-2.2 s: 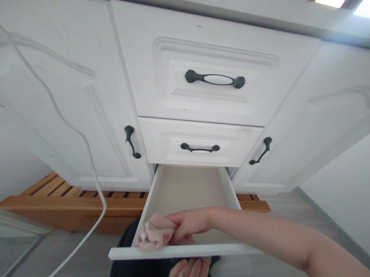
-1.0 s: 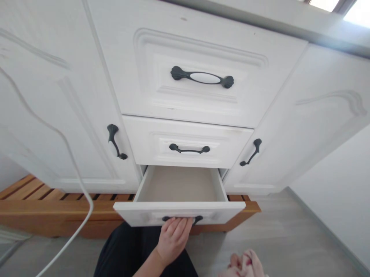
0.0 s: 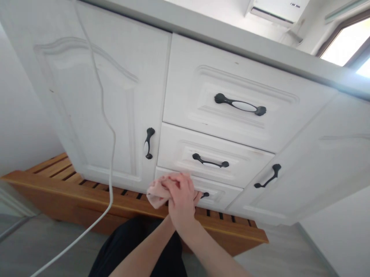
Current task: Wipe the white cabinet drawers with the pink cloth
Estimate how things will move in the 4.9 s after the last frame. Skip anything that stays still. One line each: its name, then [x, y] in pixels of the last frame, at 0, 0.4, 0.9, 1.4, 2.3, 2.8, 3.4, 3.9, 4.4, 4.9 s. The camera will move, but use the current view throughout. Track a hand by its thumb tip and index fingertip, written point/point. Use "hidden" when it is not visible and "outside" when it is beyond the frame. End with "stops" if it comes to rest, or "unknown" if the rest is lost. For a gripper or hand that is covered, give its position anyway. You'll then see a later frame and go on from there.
pink cloth: [159, 192] [153, 175] [225, 192] [216, 198] [149, 186] [206, 200] [165, 179] [159, 195] [154, 203] [162, 204]
right hand: [170, 192]/[163, 185] [156, 182]/[152, 177] [230, 196]/[227, 190] [226, 201]/[222, 193] [151, 187]/[149, 186] [216, 203]/[208, 194] [176, 183]/[167, 173] [162, 197]/[156, 192] [154, 201]/[154, 199] [159, 202]/[162, 203]

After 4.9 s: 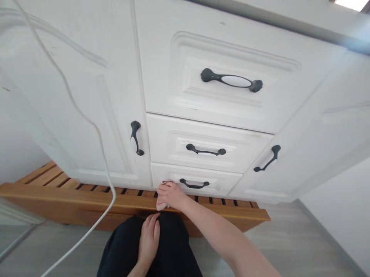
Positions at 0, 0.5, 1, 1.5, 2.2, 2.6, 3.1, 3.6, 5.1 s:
pink cloth: [162, 199] [193, 200] [175, 200] [184, 193] [149, 192] [201, 201] [216, 192] [220, 228] outside
left hand: [158, 222]/[160, 215] [158, 223]/[161, 215] [158, 223]/[161, 215] [157, 222]/[160, 215] [157, 222]/[160, 215] [158, 222]/[160, 216] [158, 224]/[160, 217] [158, 230]/[158, 219] [224, 273]/outside
right hand: [160, 197]/[163, 198] [196, 198]/[192, 197] [177, 198]/[173, 197] [195, 189]/[190, 182] [149, 195]/[150, 194] [202, 200]/[199, 202] [219, 194]/[213, 193] [228, 232]/[224, 223] outside/[225, 260]

